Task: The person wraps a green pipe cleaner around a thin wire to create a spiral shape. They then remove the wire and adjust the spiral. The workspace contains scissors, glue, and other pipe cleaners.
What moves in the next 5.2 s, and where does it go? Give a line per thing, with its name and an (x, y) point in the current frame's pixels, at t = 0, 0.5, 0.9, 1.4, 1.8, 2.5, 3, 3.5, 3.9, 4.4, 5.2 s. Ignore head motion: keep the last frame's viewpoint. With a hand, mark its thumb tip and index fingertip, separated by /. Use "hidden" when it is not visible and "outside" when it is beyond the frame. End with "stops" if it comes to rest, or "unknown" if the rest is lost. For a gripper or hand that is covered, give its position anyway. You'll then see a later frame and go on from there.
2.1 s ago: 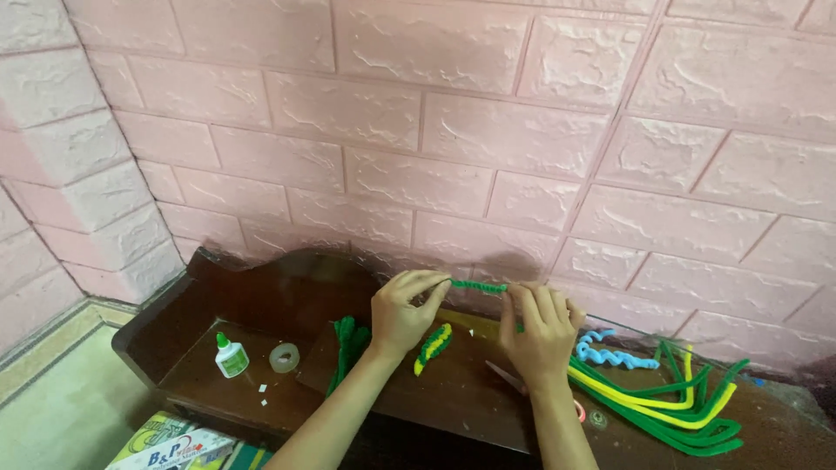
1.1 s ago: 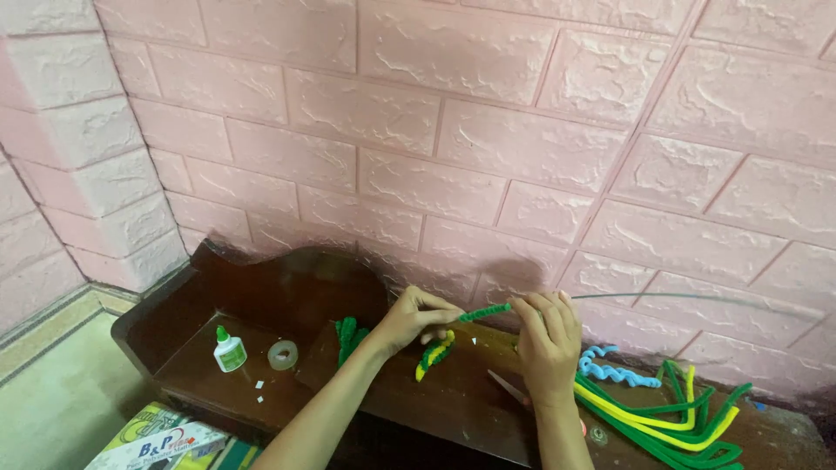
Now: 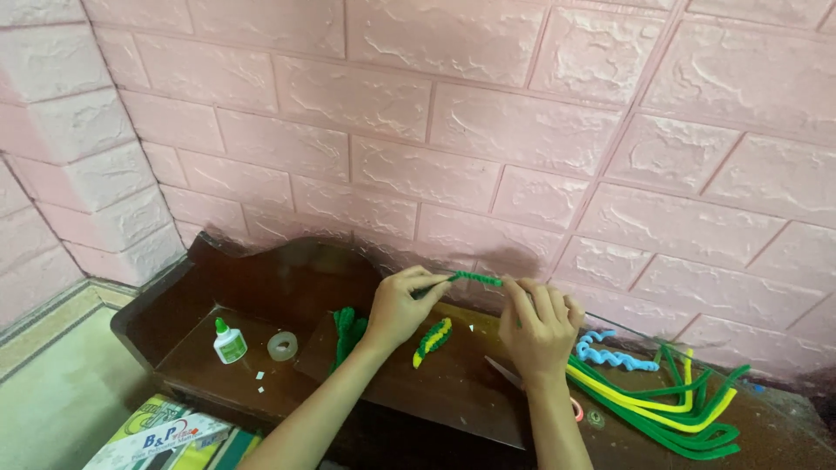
green pipe cleaner: (477, 278) (479, 282) (477, 289) (473, 296) (480, 300) (477, 292) (480, 280) (481, 279) (487, 283) (479, 280) (460, 293)
long thin wire: (619, 325) (623, 325) (621, 318) (618, 306) (621, 288) (620, 303) (611, 316) (612, 327) (612, 325) (611, 326) (603, 321)
left hand: (447, 286)/(452, 277) (448, 285)/(451, 281) (445, 284)/(447, 282) (450, 288)/(450, 288) (453, 294)/(458, 286) (443, 289)/(454, 288) (452, 287)/(452, 275) (447, 282)/(448, 271) (453, 307)/(467, 296) (445, 282)/(445, 278) (433, 277)/(431, 278)
right hand: (519, 288)/(505, 284) (512, 286)/(507, 287) (510, 288)/(506, 289) (504, 291)/(504, 292) (510, 293)/(509, 292) (510, 289)/(512, 288) (522, 285)/(514, 287) (517, 286)/(516, 287) (519, 286)/(518, 291) (512, 292)/(514, 293) (486, 299)/(493, 301)

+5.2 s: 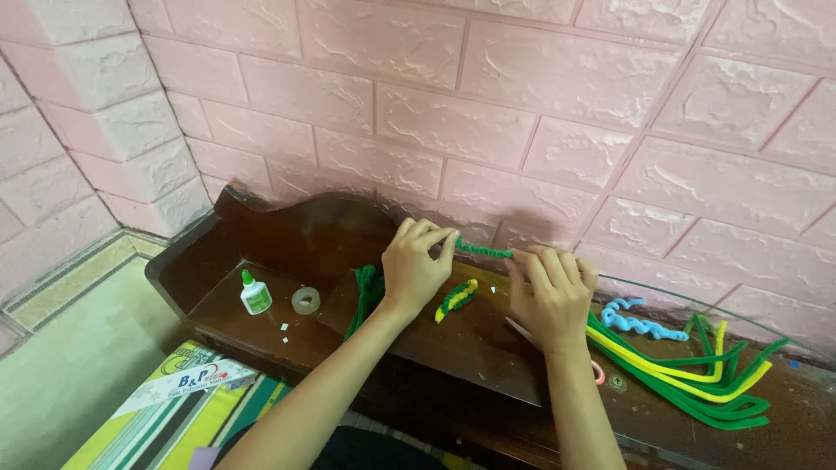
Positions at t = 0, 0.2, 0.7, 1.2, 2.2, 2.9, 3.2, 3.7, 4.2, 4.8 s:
green pipe cleaner: (483, 251) (490, 256) (504, 263) (508, 253) (503, 240) (492, 252) (491, 256) (503, 261) (508, 241) (506, 239)
long thin wire: (635, 283) (640, 279) (646, 241) (650, 260) (641, 289) (637, 277) (638, 273) (642, 257) (642, 280) (641, 288)
left hand: (456, 234)/(454, 235) (462, 246)/(463, 246) (480, 270)/(489, 271) (485, 275)/(494, 270) (464, 239)/(467, 237) (462, 244)/(462, 240) (467, 246)/(464, 244) (475, 265)/(482, 260) (475, 257)/(481, 253) (466, 246)/(470, 240)
right hand: (510, 258)/(517, 259) (523, 255)/(523, 256) (540, 256)/(536, 251) (550, 251)/(545, 249) (544, 249)/(535, 249) (530, 251)/(526, 253) (524, 252)/(528, 253) (541, 253)/(543, 250) (541, 246)/(550, 252) (541, 250)/(542, 252)

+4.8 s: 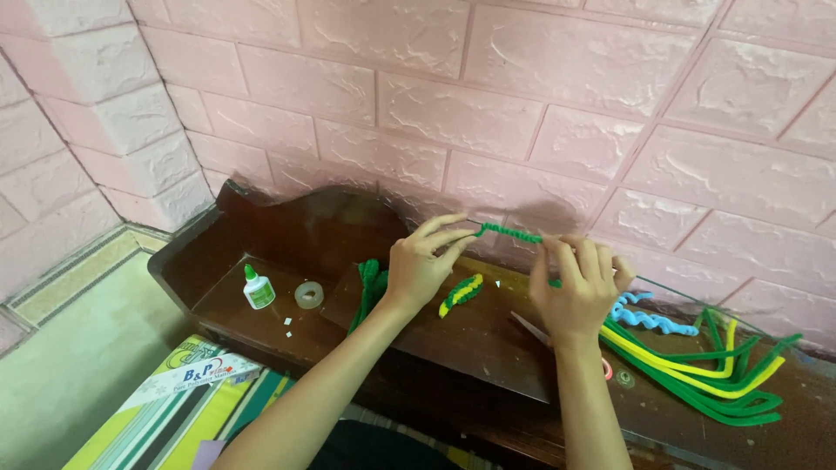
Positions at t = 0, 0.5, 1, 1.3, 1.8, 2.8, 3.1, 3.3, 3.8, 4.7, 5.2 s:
green pipe cleaner: (511, 232) (504, 240) (499, 247) (507, 254) (512, 237) (504, 241) (494, 249) (492, 249) (502, 236) stops
long thin wire: (650, 282) (645, 275) (645, 268) (650, 254) (653, 270) (646, 274) (643, 268) (643, 270) (643, 277) stops
left hand: (469, 239)/(473, 233) (464, 235)/(466, 229) (468, 242)/(466, 241) (477, 253)/(478, 244) (477, 250)/(487, 248) (461, 235)/(461, 230) (464, 235)/(462, 234) (459, 234)/(458, 233) (461, 237)/(469, 238) (465, 234)/(475, 219) (467, 245)/(468, 240)

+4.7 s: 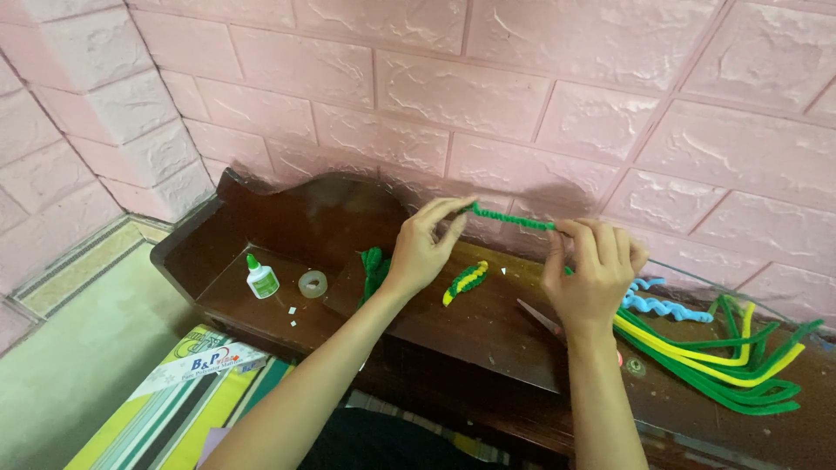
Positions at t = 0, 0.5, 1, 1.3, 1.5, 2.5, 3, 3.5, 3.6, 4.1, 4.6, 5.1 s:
green pipe cleaner: (512, 219) (508, 221) (502, 225) (501, 224) (499, 227) (492, 245) (493, 240) (498, 241) (495, 242) (495, 246) (503, 236) (504, 230)
long thin wire: (657, 264) (654, 264) (654, 262) (653, 261) (651, 260) hidden hidden (645, 258) stops
left hand: (466, 219)/(477, 203) (470, 231)/(470, 225) (458, 222)/(461, 216) (458, 221)/(455, 216) (455, 220)/(460, 215) (468, 238)/(477, 238) (464, 235)/(483, 233) (482, 233)/(483, 231) (477, 231)/(480, 230) (485, 236)/(486, 230) (490, 252)/(495, 238) (479, 241)/(483, 234)
right hand: (553, 225)/(559, 230) (549, 227)/(552, 230) (545, 233)/(543, 232) (544, 232)/(543, 231) (540, 234)/(541, 234) (522, 246)/(509, 250) (514, 243)/(510, 245) (513, 237)/(518, 238) (514, 238)/(517, 238) (518, 243)/(518, 245) (525, 233)/(527, 235) (528, 230)/(529, 232)

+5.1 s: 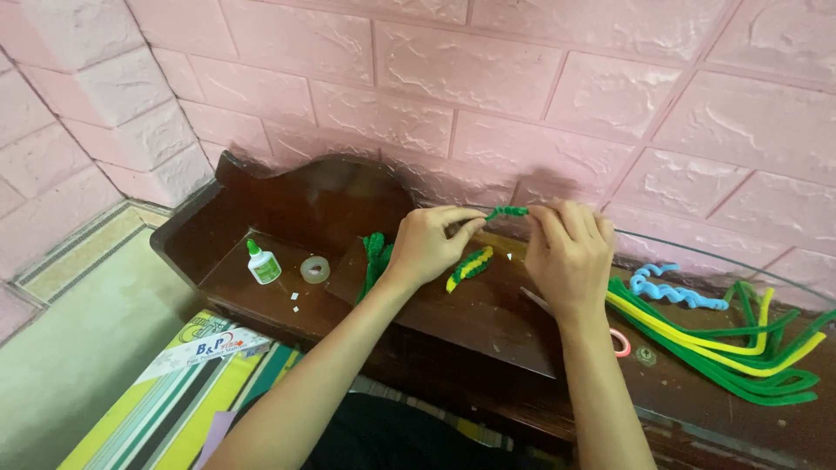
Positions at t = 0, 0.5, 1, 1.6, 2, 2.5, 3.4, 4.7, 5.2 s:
green pipe cleaner: (507, 211) (502, 220) (504, 239) (502, 241) (499, 228) (503, 210) (502, 220) (515, 220) (504, 210)
long thin wire: (653, 239) (662, 241) (663, 226) (659, 222) (657, 233) (657, 245) (664, 240) (668, 237) (657, 250)
left hand: (481, 223)/(485, 217) (474, 210)/(483, 211) (484, 222)/(492, 225) (489, 243)/(495, 236) (484, 242)/(492, 230) (481, 227)/(487, 216) (476, 211)/(476, 214) (486, 227)/(495, 223) (471, 213)/(483, 207)
right hand: (532, 211)/(533, 214) (532, 225)/(533, 222) (529, 243)/(529, 239) (525, 242)/(529, 239) (526, 231)/(525, 224) (534, 217)/(531, 212) (532, 228)/(531, 225) (543, 230)/(548, 228) (538, 224)/(539, 222)

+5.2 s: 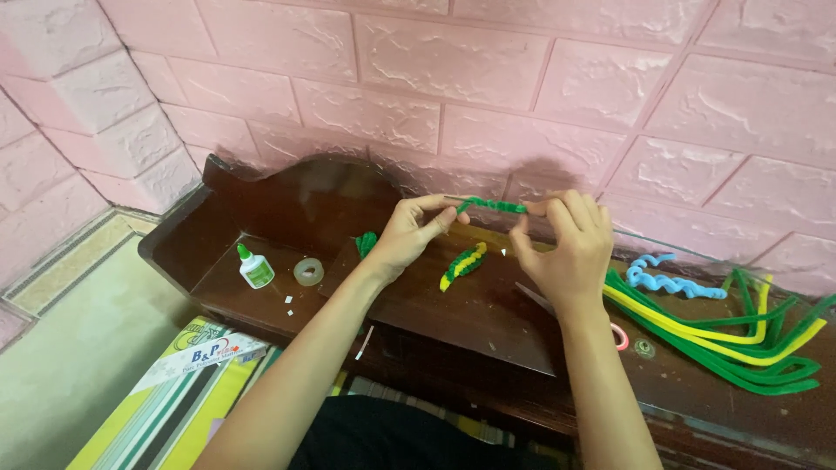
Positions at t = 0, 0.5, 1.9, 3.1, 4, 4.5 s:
green pipe cleaner: (494, 205) (489, 208) (481, 212) (483, 218) (450, 210) (444, 207)
left hand: (460, 209)/(472, 203) (463, 213)/(470, 200) (462, 204)/(462, 208) (478, 220)/(473, 218) (473, 220)/(471, 219) (467, 216)/(464, 215)
right hand: (529, 218)/(529, 215) (526, 218)/(527, 218) (504, 216)/(510, 221) (503, 223)/(508, 228) (495, 223)/(498, 231) (499, 219)/(505, 229)

